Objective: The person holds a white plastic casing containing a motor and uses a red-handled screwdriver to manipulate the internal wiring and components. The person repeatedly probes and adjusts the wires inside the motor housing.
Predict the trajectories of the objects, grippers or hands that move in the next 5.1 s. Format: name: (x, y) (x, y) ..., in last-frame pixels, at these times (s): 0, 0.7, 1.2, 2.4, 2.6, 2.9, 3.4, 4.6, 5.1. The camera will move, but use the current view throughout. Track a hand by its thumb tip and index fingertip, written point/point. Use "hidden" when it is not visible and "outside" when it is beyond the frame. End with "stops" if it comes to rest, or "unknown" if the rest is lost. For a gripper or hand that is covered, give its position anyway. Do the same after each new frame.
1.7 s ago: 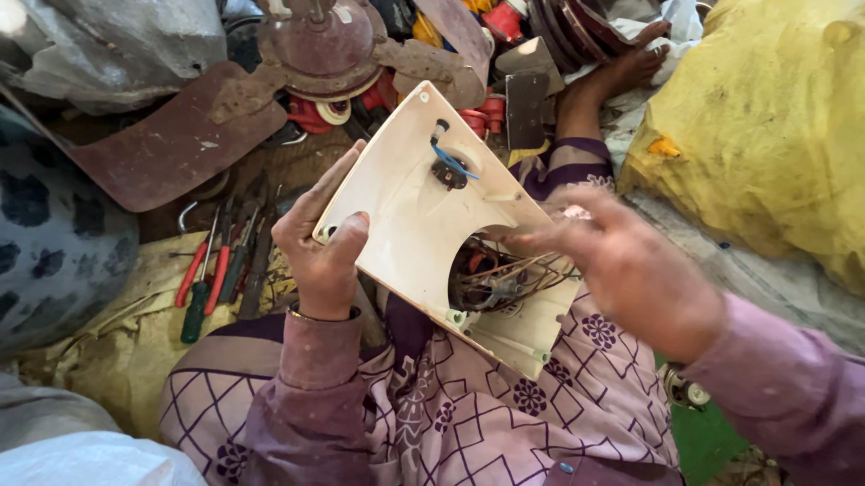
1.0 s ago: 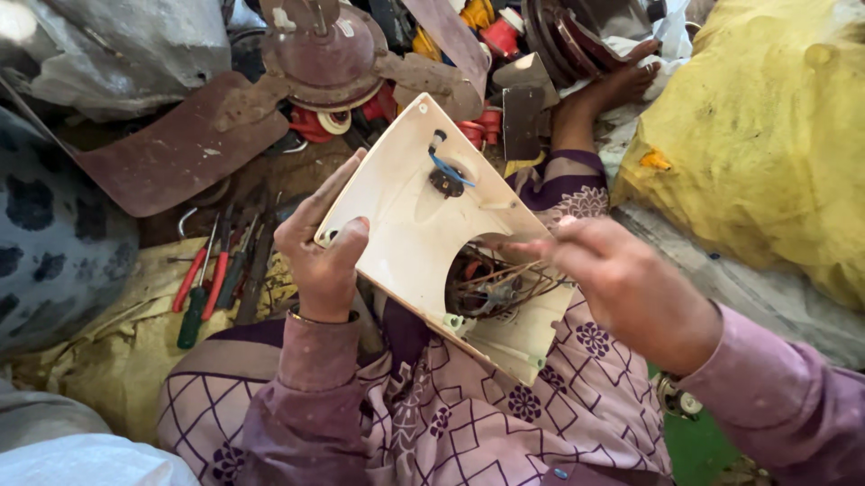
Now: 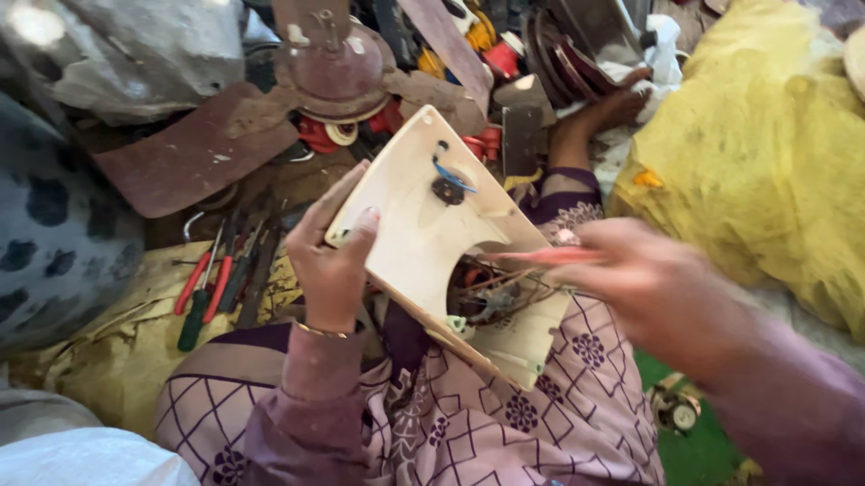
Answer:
white plastic casing with motor: (442, 246) (472, 241) (451, 238) (456, 240) (463, 243) (455, 240) (460, 241) stops
long red-handled screwdriver: (551, 255) (184, 367) (369, 238) (359, 243) (369, 248) (353, 240) (362, 242) (376, 251) (376, 251)
left hand: (374, 213)/(355, 168) (319, 263)/(284, 213) (395, 224)/(371, 175) (394, 222)/(373, 175) (399, 228)/(378, 177) (383, 226)/(368, 175) (389, 230)/(376, 174) (415, 231)/(389, 177) (410, 230)/(389, 175)
right hand: (591, 275)/(550, 266) (536, 261)/(522, 234) (506, 261)/(492, 246) (466, 278)/(468, 271) (466, 275)/(473, 263) (461, 275)/(468, 259) (463, 279)/(473, 257) (472, 269)/(480, 261) (483, 280)/(475, 270)

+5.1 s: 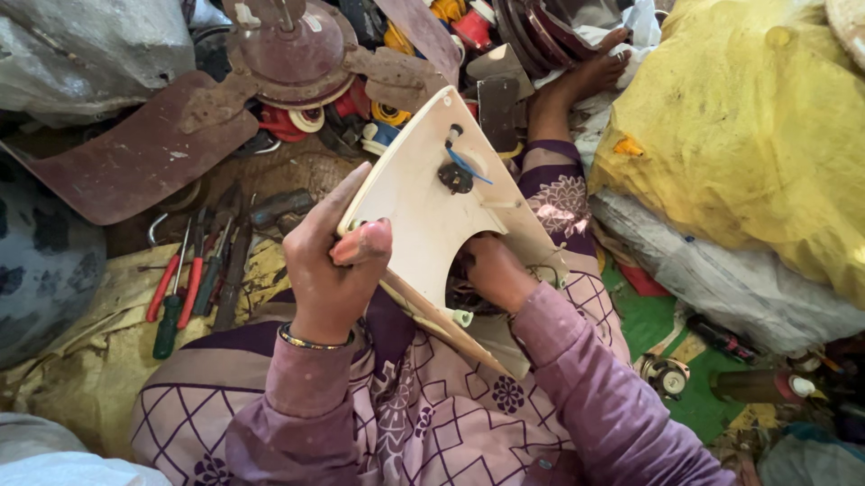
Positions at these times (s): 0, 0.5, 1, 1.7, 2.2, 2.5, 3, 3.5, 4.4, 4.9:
white plastic casing with motor: (450, 228) (443, 230) (442, 229) (443, 231) (445, 231) (439, 243) (479, 209) (440, 230) (422, 231) (421, 230)
long red-handled screwdriver: (351, 248) (336, 244) (335, 242) (339, 244) (340, 247) (360, 245) (532, 325) (644, 272) (534, 278) (530, 277)
left hand: (386, 224)/(360, 166) (369, 223)/(348, 168) (369, 220)/(346, 167) (374, 222)/(348, 169) (374, 224)/(351, 171) (387, 227)/(350, 169) (525, 356)/(546, 314) (360, 249)/(357, 208) (372, 256)/(332, 205) (379, 257)/(332, 201)
right hand: (473, 264)/(465, 255) (460, 260)/(460, 251) (463, 260)/(461, 254) (462, 268)/(456, 258) (470, 264)/(451, 248) (556, 268)/(531, 254) (591, 378)/(589, 338) (697, 360)/(702, 319) (574, 302)/(556, 279) (570, 301)/(549, 277)

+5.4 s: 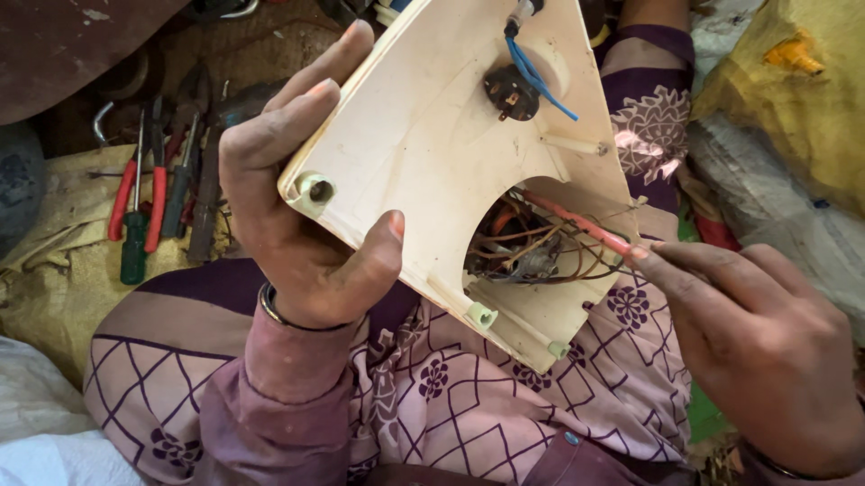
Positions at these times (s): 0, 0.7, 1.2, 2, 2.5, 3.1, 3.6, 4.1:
white plastic casing with motor: (464, 166) (450, 171) (457, 171) (452, 182) stops
long red-handled screwdriver: (611, 240) (627, 253) (634, 243) (618, 237) (624, 253) (650, 236) (634, 249) (631, 252)
right hand: (663, 290)/(640, 250) (628, 288)/(655, 229) (661, 278)/(700, 206) (659, 271)/(657, 240) (643, 280)/(645, 254) (680, 260)/(683, 241) (665, 266)/(684, 237) (670, 269)/(678, 246)

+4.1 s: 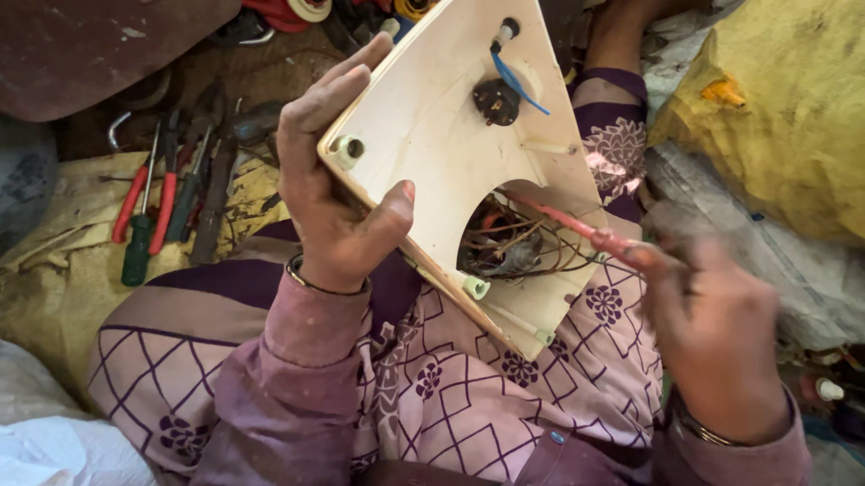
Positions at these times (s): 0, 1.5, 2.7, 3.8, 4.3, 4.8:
long red-handled screwdriver: (605, 239) (587, 245) (594, 251) (597, 245) (602, 242) (609, 225)
right hand: (638, 251)/(643, 233) (592, 270)/(602, 237) (615, 284)/(617, 258) (611, 267)/(624, 246) (609, 270)/(635, 225) (618, 256)/(642, 220)

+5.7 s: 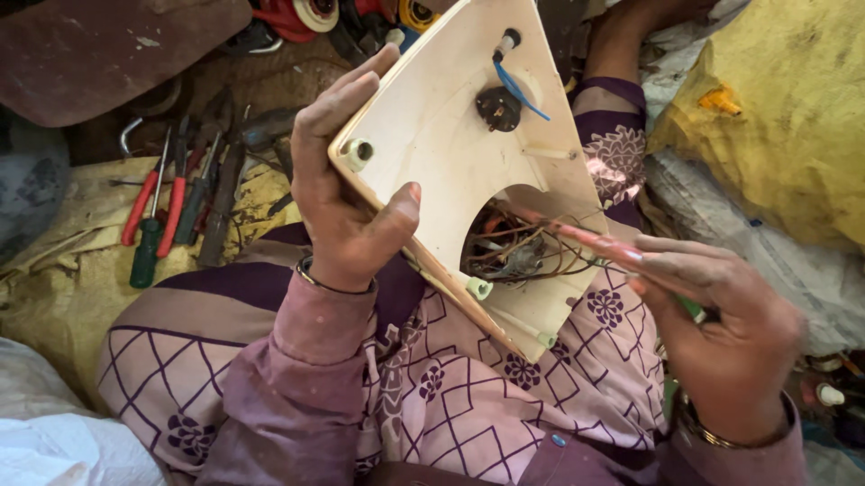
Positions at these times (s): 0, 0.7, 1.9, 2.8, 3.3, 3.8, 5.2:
white plastic casing with motor: (472, 173) (473, 171) (478, 172) (479, 176) (479, 164) (516, 178) (401, 151)
long red-handled screwdriver: (605, 246) (615, 241) (618, 232) (619, 239) (605, 237) (657, 228) (717, 280)
left hand: (406, 186)/(362, 90) (405, 187)/(366, 89) (410, 186)/(372, 89) (413, 188)/(375, 91) (402, 180)/(353, 86) (462, 201)/(380, 106) (277, 121)/(255, 56)
right hand: (627, 272)/(633, 248) (644, 268)/(661, 268) (659, 247)/(674, 230) (649, 257)/(657, 237) (646, 246)/(644, 235) (673, 242)/(688, 223) (722, 292)/(723, 262)

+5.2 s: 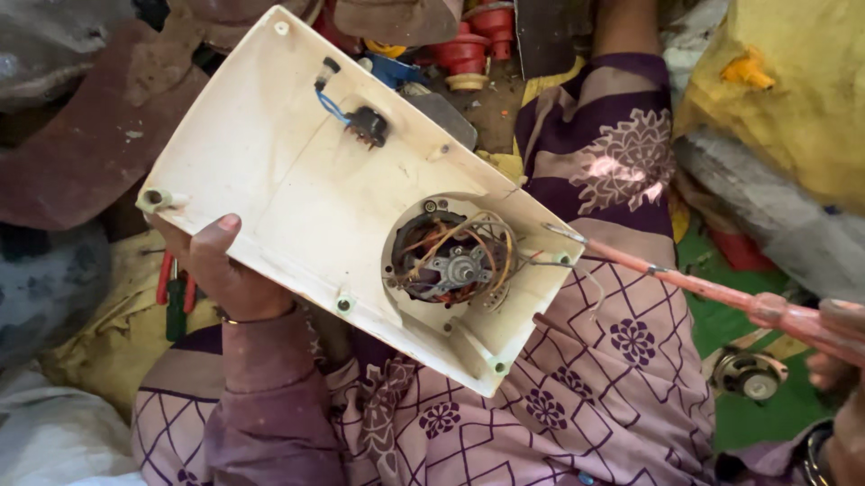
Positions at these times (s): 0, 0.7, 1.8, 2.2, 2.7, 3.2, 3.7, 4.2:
long red-handled screwdriver: (743, 302) (602, 259) (577, 238) (578, 238) (594, 242) stops
left hand: (219, 219)/(197, 159) (261, 218)/(235, 223) (252, 217)/(238, 218) (253, 216)/(237, 216) (275, 219)/(238, 210) (267, 217)/(236, 213) (268, 215)/(238, 210) (274, 220)/(240, 207)
right hand: (751, 318)/(751, 279) (650, 289)/(636, 247) (604, 261)/(583, 224) (611, 262)/(591, 213) (625, 248)/(622, 202) (627, 243)/(624, 193) (629, 244)/(629, 198) (632, 245)/(633, 206)

